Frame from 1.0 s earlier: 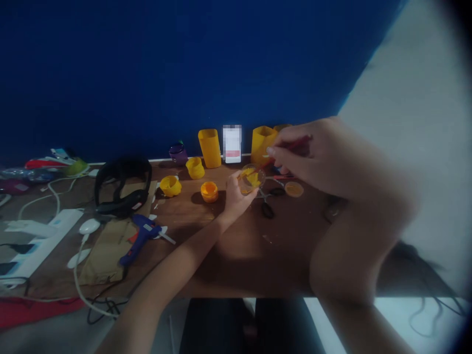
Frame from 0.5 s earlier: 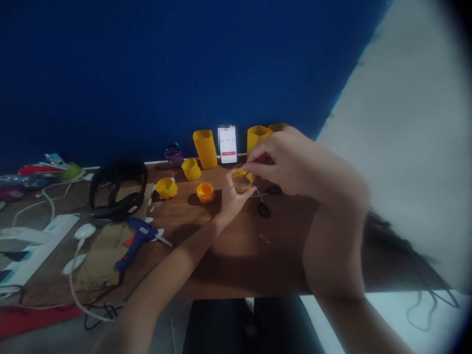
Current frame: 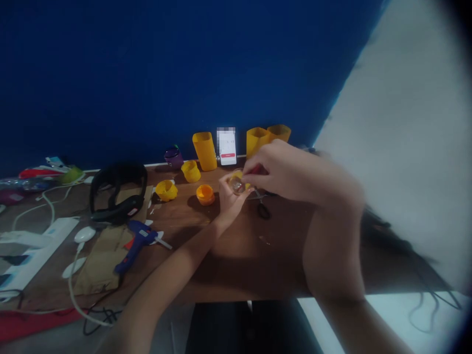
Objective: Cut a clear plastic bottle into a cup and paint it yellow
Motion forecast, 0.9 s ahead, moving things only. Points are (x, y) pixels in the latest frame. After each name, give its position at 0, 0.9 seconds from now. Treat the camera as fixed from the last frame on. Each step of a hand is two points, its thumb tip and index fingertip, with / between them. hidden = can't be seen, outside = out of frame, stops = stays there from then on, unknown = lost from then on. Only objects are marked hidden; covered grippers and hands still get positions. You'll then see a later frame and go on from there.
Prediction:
red-handled paintbrush: (253, 172) (267, 169)
right hand: (244, 179)/(264, 186) (250, 174)/(292, 189)

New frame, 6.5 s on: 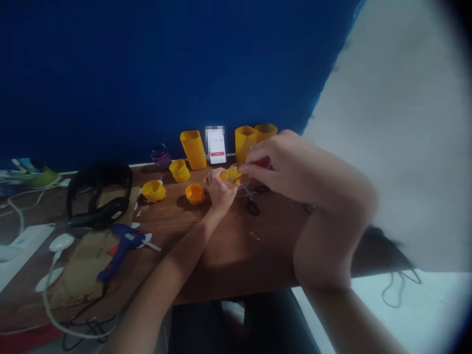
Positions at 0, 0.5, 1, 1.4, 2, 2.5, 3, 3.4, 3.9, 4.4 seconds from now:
red-handled paintbrush: hidden (255, 157) (253, 158) (237, 162) (236, 164) (243, 165) (262, 169) (249, 162) (246, 165) (240, 165)

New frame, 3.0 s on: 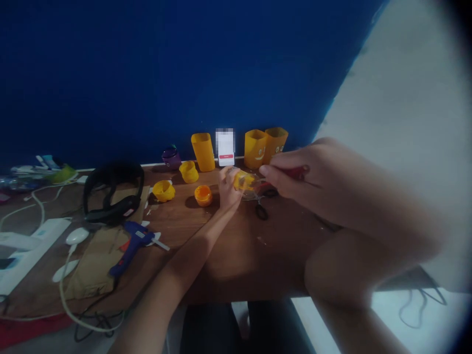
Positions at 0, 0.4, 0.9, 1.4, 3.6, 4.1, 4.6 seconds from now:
red-handled paintbrush: (277, 174) (263, 166) (260, 169) (253, 169) hidden (260, 169) (254, 167)
right hand: (269, 171)/(299, 190) (253, 164)/(281, 179) (253, 169)/(281, 182) (246, 170)/(270, 181) unknown

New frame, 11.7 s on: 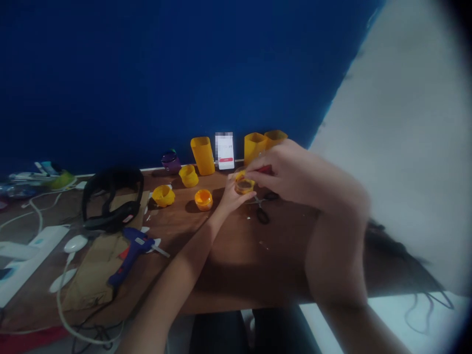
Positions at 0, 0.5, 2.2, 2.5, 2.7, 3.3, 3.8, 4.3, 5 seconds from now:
red-handled paintbrush: (256, 172) (258, 170) (250, 171) (263, 157) (257, 160) (256, 161) (258, 162) (259, 161) (282, 145)
left hand: (255, 193)/(246, 175) (253, 192)/(241, 175) (253, 190)/(236, 175) (247, 186)/(240, 175) (250, 188)/(242, 174) (256, 193)/(247, 175) (256, 194)/(248, 176) (255, 194)/(246, 177) (254, 194)/(249, 181)
right hand: (248, 177)/(263, 188) (253, 174)/(266, 187) (241, 170)/(253, 177) (257, 159)/(257, 165) (252, 157)/(255, 166) (254, 154)/(257, 162) (258, 152)/(259, 159) (258, 152)/(263, 163) (273, 141)/(277, 152)

